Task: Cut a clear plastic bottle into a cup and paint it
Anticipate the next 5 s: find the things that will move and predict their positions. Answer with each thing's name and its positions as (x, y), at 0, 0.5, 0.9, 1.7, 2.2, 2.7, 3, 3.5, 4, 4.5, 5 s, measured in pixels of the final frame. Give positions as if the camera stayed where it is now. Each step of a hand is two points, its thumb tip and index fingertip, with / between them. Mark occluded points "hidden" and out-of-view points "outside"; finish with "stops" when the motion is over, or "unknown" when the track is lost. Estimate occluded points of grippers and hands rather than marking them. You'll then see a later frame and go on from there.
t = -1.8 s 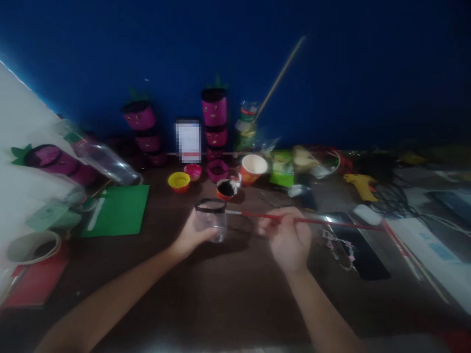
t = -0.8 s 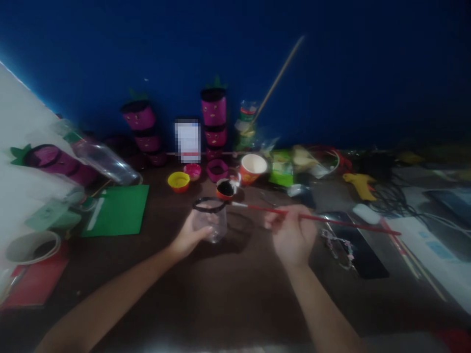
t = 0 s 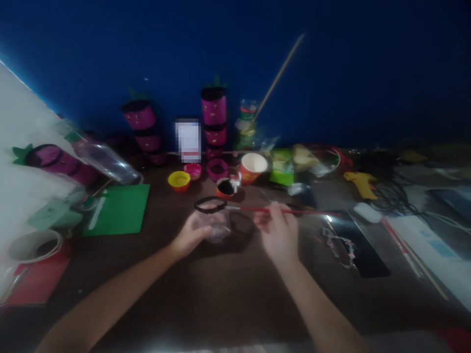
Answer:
clear plastic cup with black rim: (213, 219) (213, 219) (212, 218) (202, 213) (190, 216) (191, 213) (200, 211) (211, 216) (213, 218) (207, 208) (212, 209)
long red paintbrush: (278, 211) (279, 211) (280, 211) (285, 205) (281, 205) (285, 210) (278, 215) (295, 216) (282, 206) (290, 206) (287, 211)
left hand: (211, 227)/(216, 208) (209, 226)/(216, 208) (207, 225)/(216, 210) (188, 206)/(209, 208) (190, 202)/(204, 212) (192, 203)/(204, 212) (194, 201)/(211, 211) (193, 207)/(214, 213) (220, 237)/(210, 213) (216, 221)/(202, 204) (218, 227)/(208, 203)
right hand: (275, 201)/(269, 210) (274, 202)/(268, 210) (278, 201)/(270, 210) (290, 195)/(287, 204) (289, 197)/(282, 204) (281, 201)/(278, 208) (270, 206)/(272, 215) (268, 199)/(265, 200) (245, 195)/(243, 193) (257, 191)/(255, 192) (269, 202)/(265, 206)

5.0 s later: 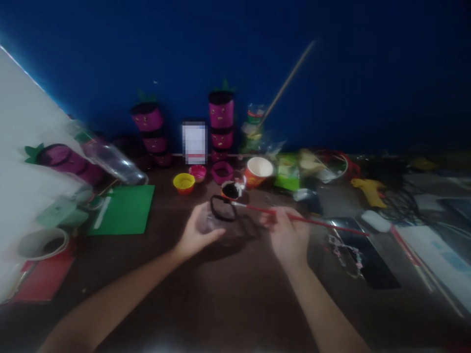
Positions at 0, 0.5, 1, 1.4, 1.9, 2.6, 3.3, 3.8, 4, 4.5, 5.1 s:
long red paintbrush: (294, 218) (311, 239) (299, 269) (300, 270) (297, 271) (298, 274) (302, 273) (303, 274) (301, 272) (304, 274) (306, 275)
left hand: (223, 231)/(213, 206) (215, 223)/(205, 204) (218, 228)/(207, 209) (218, 228)/(208, 209) (218, 230)/(208, 209) (219, 231)/(208, 210) (218, 228)/(206, 208) (218, 228)/(204, 205) (218, 228)/(204, 205) (221, 231)/(204, 205) (222, 232)/(205, 205)
right hand: (276, 208)/(271, 211) (279, 221)/(276, 221) (259, 233)/(256, 232) (261, 235)/(257, 235) (259, 235)/(256, 235) (259, 237)/(254, 235) (263, 236)/(259, 237) (264, 237)/(260, 238) (263, 236)/(258, 237) (264, 237)/(261, 240) (266, 238)/(262, 241)

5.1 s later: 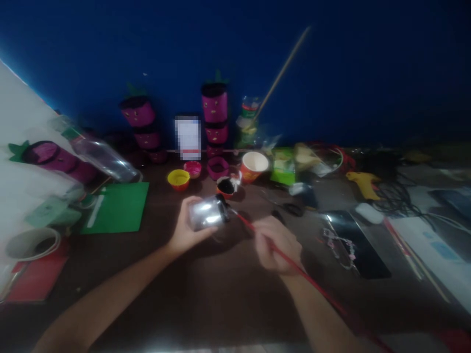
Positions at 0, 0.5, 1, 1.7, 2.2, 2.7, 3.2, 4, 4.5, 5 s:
clear plastic cup with black rim: (209, 213) (209, 213) (209, 213) (208, 213) (206, 209) (188, 209) (196, 215) (200, 212) (207, 212) (208, 207)
long red paintbrush: (298, 268) (301, 271) (307, 273) (314, 265) (309, 240) (281, 231) (273, 221) (293, 216) (294, 211) (285, 204)
left hand: (216, 227)/(199, 201) (217, 228)/(199, 201) (216, 228)/(199, 202) (216, 228)/(200, 201) (195, 213)/(200, 200) (179, 196)/(204, 210) (183, 199)/(208, 212) (188, 200)/(207, 206) (190, 197)/(212, 207) (195, 207)/(209, 205)
right hand: (259, 232)/(255, 235) (259, 233)/(254, 236) (263, 235)/(259, 237) (277, 233)/(274, 228) (274, 211)/(271, 209) (251, 208)/(246, 202) (245, 203)/(241, 196) (265, 199)/(257, 196) (281, 199)/(273, 199) (283, 197)/(277, 199)

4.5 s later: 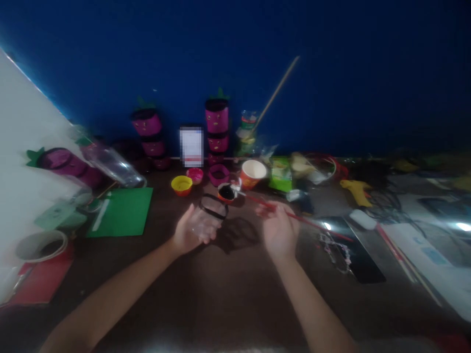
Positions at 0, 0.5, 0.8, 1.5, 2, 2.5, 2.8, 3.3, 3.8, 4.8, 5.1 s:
long red paintbrush: (291, 216) (282, 209) (276, 216) (270, 217) (270, 218) (269, 218) (276, 216) (298, 245) (281, 261) (281, 266) (282, 268)
left hand: (194, 202)/(215, 212) (199, 211)/(212, 209) (212, 220)/(206, 210) (214, 219)/(205, 211) (213, 218)/(205, 210) (212, 218)/(205, 210) (209, 217)/(203, 208) (217, 224)/(200, 200) (216, 225)/(201, 201) (213, 222)/(200, 200) (210, 221)/(203, 200)
right hand: (279, 204)/(271, 204) (281, 203)/(275, 204) (277, 212)/(271, 213) (266, 214)/(262, 215) (270, 214)/(264, 216) (269, 215)/(264, 216) (278, 212)/(274, 214) (268, 225)/(259, 222) (253, 232)/(245, 228) (252, 238)/(245, 234) (251, 238)/(245, 235)

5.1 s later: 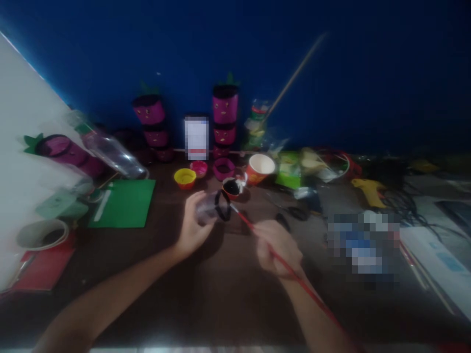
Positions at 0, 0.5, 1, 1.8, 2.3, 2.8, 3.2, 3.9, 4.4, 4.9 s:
clear plastic cup with black rim: (213, 207) (212, 206) (209, 204) (213, 205) (215, 206) (207, 218) (208, 220) stops
long red paintbrush: (290, 270) (287, 271) (323, 241) (312, 217) (312, 218) (289, 219) (271, 221) (294, 218) (298, 221) (320, 220)
left hand: (214, 216)/(206, 195) (213, 216)/(206, 194) (218, 218)/(201, 196) (196, 198)/(214, 200) (201, 202)/(206, 194) (197, 200)/(210, 189) (199, 205)/(210, 191) (200, 205)/(211, 191) stops
right hand: (257, 236)/(251, 233) (254, 236)/(247, 234) (307, 228)/(288, 220) (297, 207)/(292, 209) (285, 212)/(283, 215) (262, 223)/(264, 227) (253, 222)/(255, 225) (259, 219)/(262, 224) (261, 221)/(262, 226) (284, 219)/(286, 225)

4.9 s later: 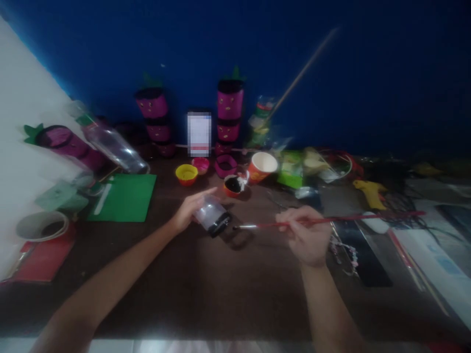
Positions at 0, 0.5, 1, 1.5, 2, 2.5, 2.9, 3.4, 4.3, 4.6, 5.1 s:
clear plastic cup with black rim: (213, 216) (216, 211) (217, 217) (217, 217) (217, 218) (217, 218) (217, 217) (218, 218) (217, 217) (216, 205) (208, 197)
long red paintbrush: (324, 220) (297, 215) (325, 221) (331, 224) (328, 227) (331, 235) (341, 235) (341, 244) (338, 271) (351, 228) (291, 206)
left hand: (204, 199)/(214, 188) (207, 209)/(215, 193) (212, 209)/(214, 200) (213, 209)/(215, 202) (214, 209)/(215, 202) (214, 209)/(215, 202) (214, 209)/(215, 202) (214, 209)/(216, 202) (212, 204)/(214, 201) (205, 203)/(211, 195) (194, 190)/(206, 190)
right hand: (287, 218)/(289, 223) (304, 203)/(295, 213) (271, 220)/(264, 224) (270, 220)/(264, 223) (264, 222)/(257, 224) (262, 225)/(255, 226) (266, 223)/(259, 223) (273, 225)/(264, 224) (279, 240)/(270, 235) (300, 205)/(291, 203) (255, 193)/(252, 191)

